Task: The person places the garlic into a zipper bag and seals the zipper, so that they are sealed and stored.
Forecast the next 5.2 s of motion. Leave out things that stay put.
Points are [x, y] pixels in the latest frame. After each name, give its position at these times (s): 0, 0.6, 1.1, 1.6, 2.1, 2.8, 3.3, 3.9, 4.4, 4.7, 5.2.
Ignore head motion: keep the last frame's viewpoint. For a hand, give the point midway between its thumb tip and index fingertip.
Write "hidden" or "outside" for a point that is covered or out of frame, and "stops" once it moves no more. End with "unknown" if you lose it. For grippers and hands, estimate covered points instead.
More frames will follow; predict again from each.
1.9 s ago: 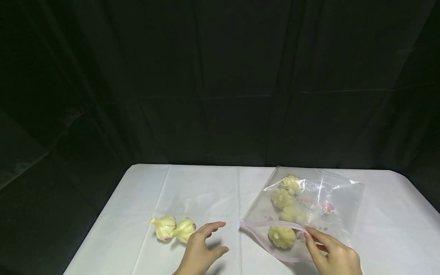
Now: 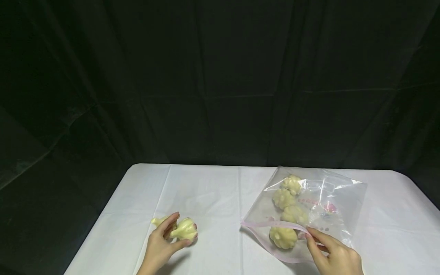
garlic bulb: [186, 230] [186, 229] [186, 230] [188, 230] [194, 232] [213, 235] [232, 242] [258, 255] [273, 253] [276, 250] [280, 243]
left hand: [195, 222] [200, 222] [200, 224] [202, 226] [206, 228] [223, 230] [242, 236] [266, 247] [280, 248] [283, 244] [287, 238]

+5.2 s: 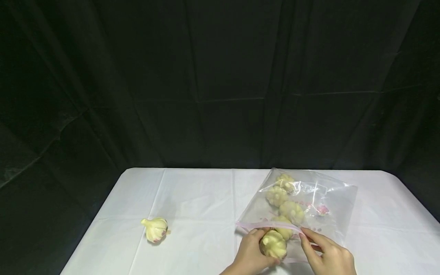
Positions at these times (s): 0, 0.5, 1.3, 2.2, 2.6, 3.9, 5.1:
garlic bulb: [274, 245] [276, 243] [277, 237] stops
left hand: [281, 240] [283, 239] [286, 235] [285, 233] [285, 231] [259, 240] [188, 225]

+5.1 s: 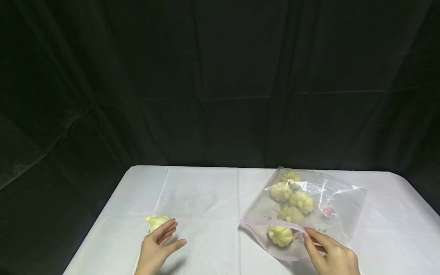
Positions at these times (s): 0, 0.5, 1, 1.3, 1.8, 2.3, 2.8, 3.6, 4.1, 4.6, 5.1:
garlic bulb: [159, 223] [159, 223] [159, 223] [160, 226] [160, 224] [160, 225] [169, 223] [208, 231] [241, 247] [259, 253] [269, 249]
left hand: [192, 224] [168, 221] [163, 226] [167, 223] [172, 221] [173, 220] [182, 218] [219, 226] [250, 241] [268, 247] [277, 245]

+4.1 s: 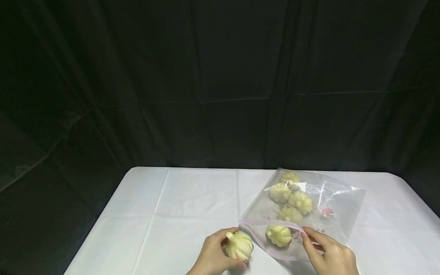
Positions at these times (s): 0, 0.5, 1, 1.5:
garlic bulb: [239, 246] [258, 253] [267, 249] [271, 245]
left hand: [249, 241] [267, 247] [276, 245] [279, 241]

